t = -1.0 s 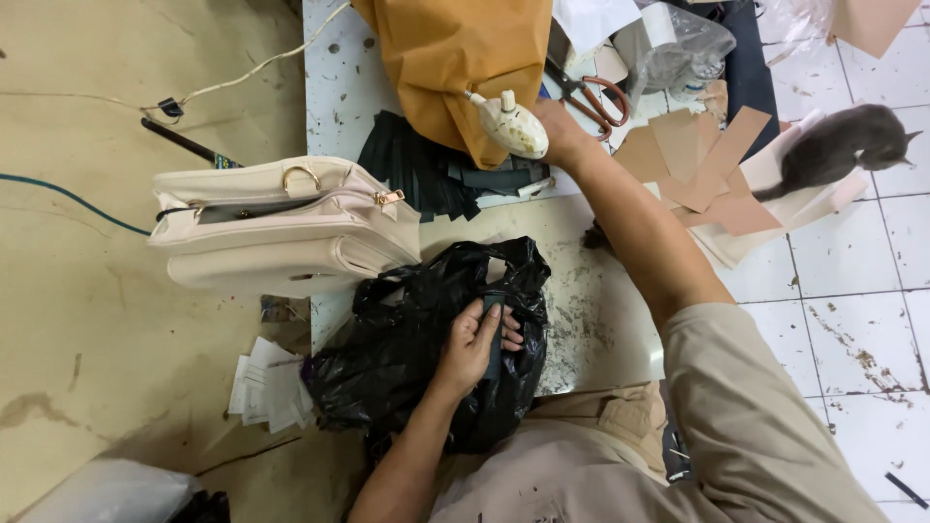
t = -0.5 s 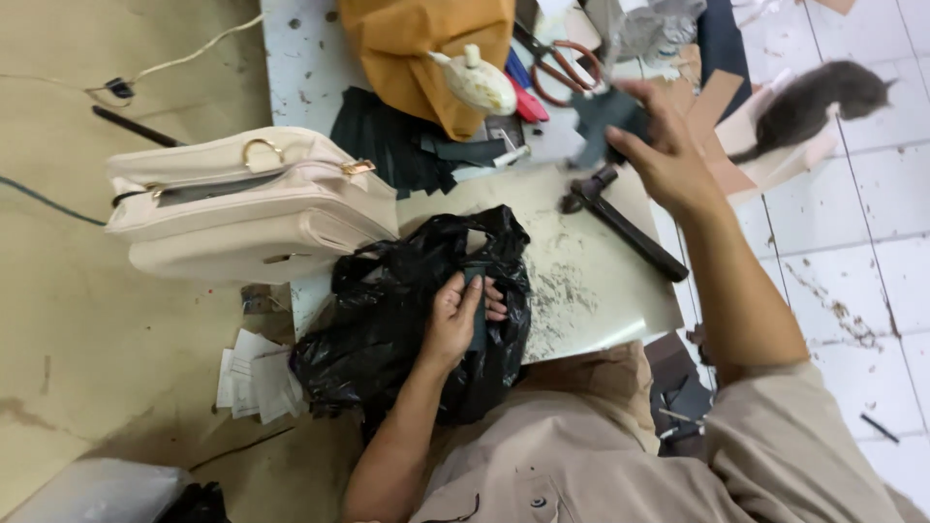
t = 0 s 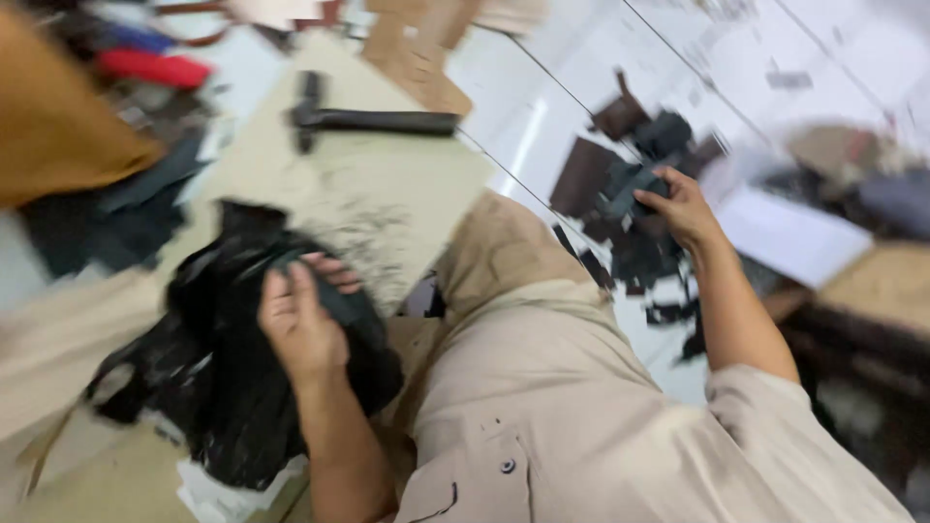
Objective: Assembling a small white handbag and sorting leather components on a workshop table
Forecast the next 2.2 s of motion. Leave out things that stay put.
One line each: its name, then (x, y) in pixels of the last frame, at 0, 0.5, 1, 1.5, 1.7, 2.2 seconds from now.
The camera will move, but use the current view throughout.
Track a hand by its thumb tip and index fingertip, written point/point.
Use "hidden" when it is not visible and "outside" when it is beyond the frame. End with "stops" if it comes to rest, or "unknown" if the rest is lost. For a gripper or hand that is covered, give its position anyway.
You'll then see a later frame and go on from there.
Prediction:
dark gray leather strip: (331, 295) (390, 268) (378, 279) (293, 332) (294, 331) (306, 327)
dark leather scrap pieces: (636, 189) (679, 289) hidden hidden hidden hidden
left hand: (296, 266)/(315, 260) (373, 240)/(381, 243) (352, 255)/(363, 253) (260, 312)/(279, 300) (267, 312)/(283, 299) (279, 302)/(296, 292)
right hand: (631, 194)/(641, 180) (677, 289)/(685, 284) (668, 241)/(673, 246) (262, 209)/(247, 191) (175, 214)/(149, 190) (105, 235)/(107, 166)

